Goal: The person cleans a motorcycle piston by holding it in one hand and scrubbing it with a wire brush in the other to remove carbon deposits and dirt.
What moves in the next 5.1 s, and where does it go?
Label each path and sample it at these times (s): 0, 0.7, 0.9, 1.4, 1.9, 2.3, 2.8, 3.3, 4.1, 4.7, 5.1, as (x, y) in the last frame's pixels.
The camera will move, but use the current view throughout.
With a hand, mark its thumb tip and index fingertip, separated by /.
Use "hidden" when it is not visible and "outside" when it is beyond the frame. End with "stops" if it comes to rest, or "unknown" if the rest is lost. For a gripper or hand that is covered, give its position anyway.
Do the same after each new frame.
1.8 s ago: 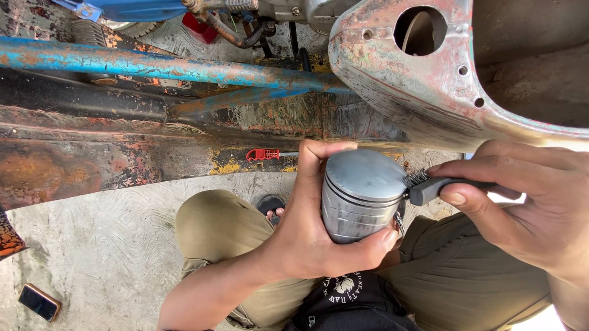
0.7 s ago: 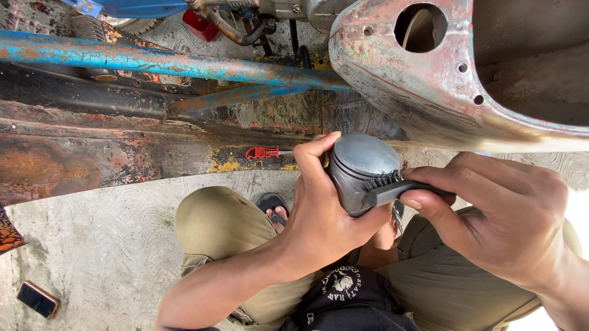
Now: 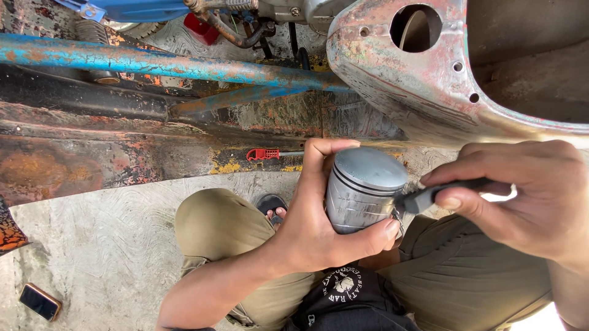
silver metal piston: (365, 189) (364, 180) (366, 184) (369, 182) (362, 191) (348, 175) (361, 172) (365, 181) (374, 194) (378, 197) (379, 197)
black-handled wire brush: (437, 193) (428, 187) (439, 184) (414, 199) (431, 163) (423, 169) (424, 184) (431, 182) (438, 176) (429, 214) (432, 212)
left hand: (392, 227)/(356, 152) (392, 211)/(347, 142) (395, 219)/(357, 147) (397, 223)/(346, 143) (392, 221)/(341, 149) (379, 199)/(321, 134) (377, 201)/(352, 128) (369, 193)/(377, 140) (366, 194)/(384, 157) stops
right hand: (441, 197)/(429, 180) (431, 191)/(425, 172) (442, 188)/(434, 169) (420, 207)/(417, 181) (432, 166)/(435, 147) (423, 173)/(423, 156) (425, 188)/(428, 170) (431, 188)/(432, 164) (434, 180)/(436, 161) (431, 229)/(429, 195) (434, 226)/(430, 193)

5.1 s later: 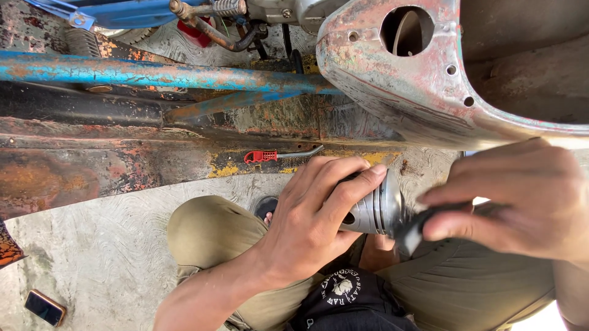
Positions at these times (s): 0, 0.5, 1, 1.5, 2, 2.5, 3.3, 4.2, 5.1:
silver metal piston: (370, 205) (371, 208) (365, 196) (364, 195) (368, 196) (364, 191) (353, 183) (348, 182) (357, 185)
black-handled wire brush: (423, 221) (429, 185) (418, 216) (414, 200) (411, 209) (404, 210) (408, 197) (417, 188) (426, 196)
left hand: (356, 204)/(376, 169) (354, 203)/(376, 173) (383, 214)/(374, 160) (374, 204)/(365, 171) (378, 209)/(367, 168) (380, 211)/(360, 164) (372, 202)/(344, 157) (375, 206)/(340, 153) (331, 195)/(366, 157)
right hand: (425, 236)/(422, 201) (428, 197)/(425, 172) (419, 229)/(418, 192) (413, 214)/(426, 182) (406, 229)/(419, 197) (398, 229)/(413, 201) (403, 214)/(419, 183) (417, 200)/(429, 171) (425, 211)/(436, 172)

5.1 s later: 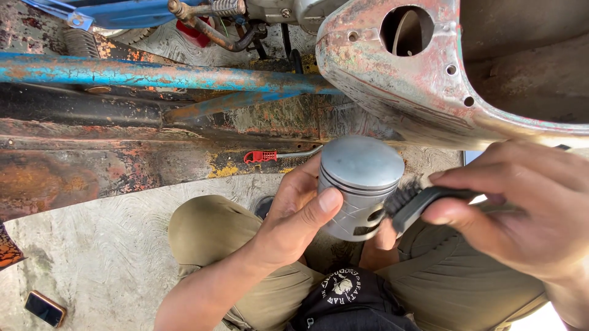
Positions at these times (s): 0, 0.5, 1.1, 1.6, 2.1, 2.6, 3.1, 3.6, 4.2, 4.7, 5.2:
silver metal piston: (359, 187) (343, 195) (354, 200) (342, 206) (339, 205) (340, 200) (337, 202) (331, 205) (334, 206) stops
black-handled wire brush: (428, 198) (386, 237) (405, 207) (388, 229) (392, 216) (397, 208) (386, 222) (394, 208) (392, 220) (381, 235) (400, 203)
left hand: (333, 197)/(367, 158) (334, 200)/(361, 182) (350, 189)/(382, 164) (352, 193)/(372, 180) (344, 190)/(366, 178) (359, 201)/(360, 173) (349, 196)/(368, 167) (326, 179)/(367, 172) (331, 181)/(372, 171) (332, 179)/(373, 174) (337, 185)/(373, 178)
right hand: (427, 213)/(438, 174) (385, 254)/(396, 221) (404, 223)/(408, 196) (387, 251)/(393, 217) (393, 232)/(395, 205) (396, 229)/(399, 201) (386, 242)/(390, 214) (392, 227)/(395, 202) (393, 237)/(387, 214) (388, 252)/(384, 227) (400, 217)/(395, 195)

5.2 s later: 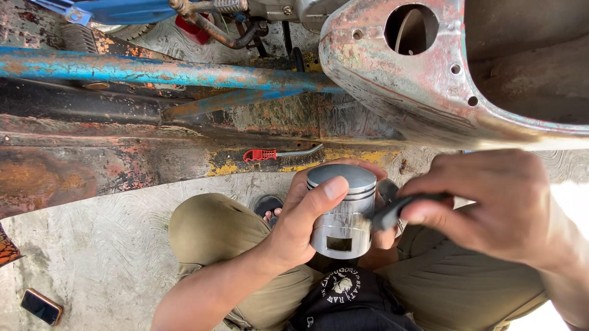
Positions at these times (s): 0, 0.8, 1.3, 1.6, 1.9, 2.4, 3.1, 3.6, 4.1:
black-handled wire brush: (405, 204) (389, 231) (389, 240) (387, 241) (387, 239) (402, 215) (402, 209) (386, 231) (393, 233)
right hand: (406, 218)/(400, 196) (390, 250)/(390, 223) (389, 259)/(385, 227) (390, 254)/(390, 227) (388, 258)/(386, 225) (405, 232)/(400, 209) (405, 225)/(399, 202) (391, 249)/(389, 222) (396, 248)/(387, 225)

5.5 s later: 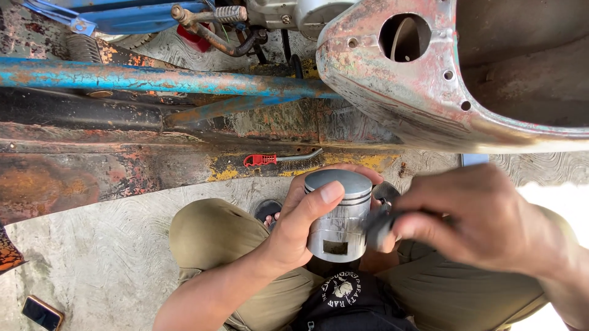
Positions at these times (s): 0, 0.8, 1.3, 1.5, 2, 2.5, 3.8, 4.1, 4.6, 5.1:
silver metal piston: (338, 215) (339, 211) (353, 231) (347, 238) (346, 249) (347, 238) (342, 219) (339, 215) stops
black-handled wire brush: (391, 221) (391, 205) (395, 239) (397, 234) (385, 273) (392, 243) (386, 233) (375, 243) (384, 222) (373, 251)
left hand: (338, 191)/(375, 182) (338, 187)/(372, 176) (364, 221)/(368, 173) (353, 221)/(367, 184) (353, 230)/(361, 187) (351, 225)/(356, 181) (337, 194)/(337, 164) (348, 203)/(347, 170) stops
right hand: (400, 234)/(393, 223) (400, 211)/(398, 205) (406, 253)/(412, 254) (404, 247)/(408, 234) (390, 289)/(402, 269) (400, 259)/(405, 242) (394, 243)/(391, 226) (382, 255)/(383, 237) (392, 232)/(395, 224) (383, 263)/(380, 245)

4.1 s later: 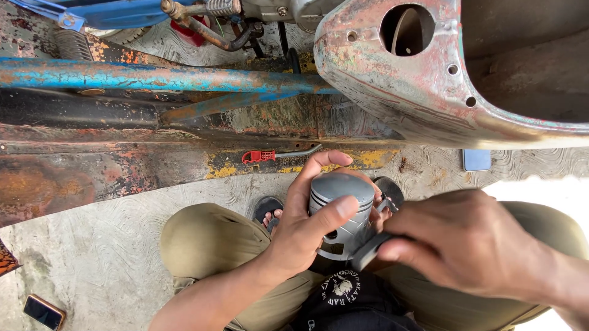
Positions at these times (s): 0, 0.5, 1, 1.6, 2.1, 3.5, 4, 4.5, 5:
silver metal piston: (341, 215) (339, 217) (338, 218) (339, 216) (340, 215) (357, 217) (347, 214) (356, 223) (355, 221)
black-handled wire brush: (377, 243) (387, 222) (376, 252) (374, 254) (391, 209) (413, 221) (418, 193) (424, 233) (423, 224)
left hand: (350, 203)/(348, 168) (348, 203)/(351, 165) (347, 202)/(349, 168) (350, 195)/(350, 167) (350, 195)/(354, 166) (395, 256)/(355, 161) (378, 250)/(354, 161) (391, 271)/(359, 165) (394, 270)/(359, 161)
right hand: (385, 255)/(386, 236) (396, 232)/(398, 223) (386, 264)/(383, 245) (381, 267)/(380, 245) (403, 220)/(406, 213) (421, 231)/(412, 214) (425, 200)/(433, 200) (436, 243)/(422, 229) (429, 230)/(423, 219)

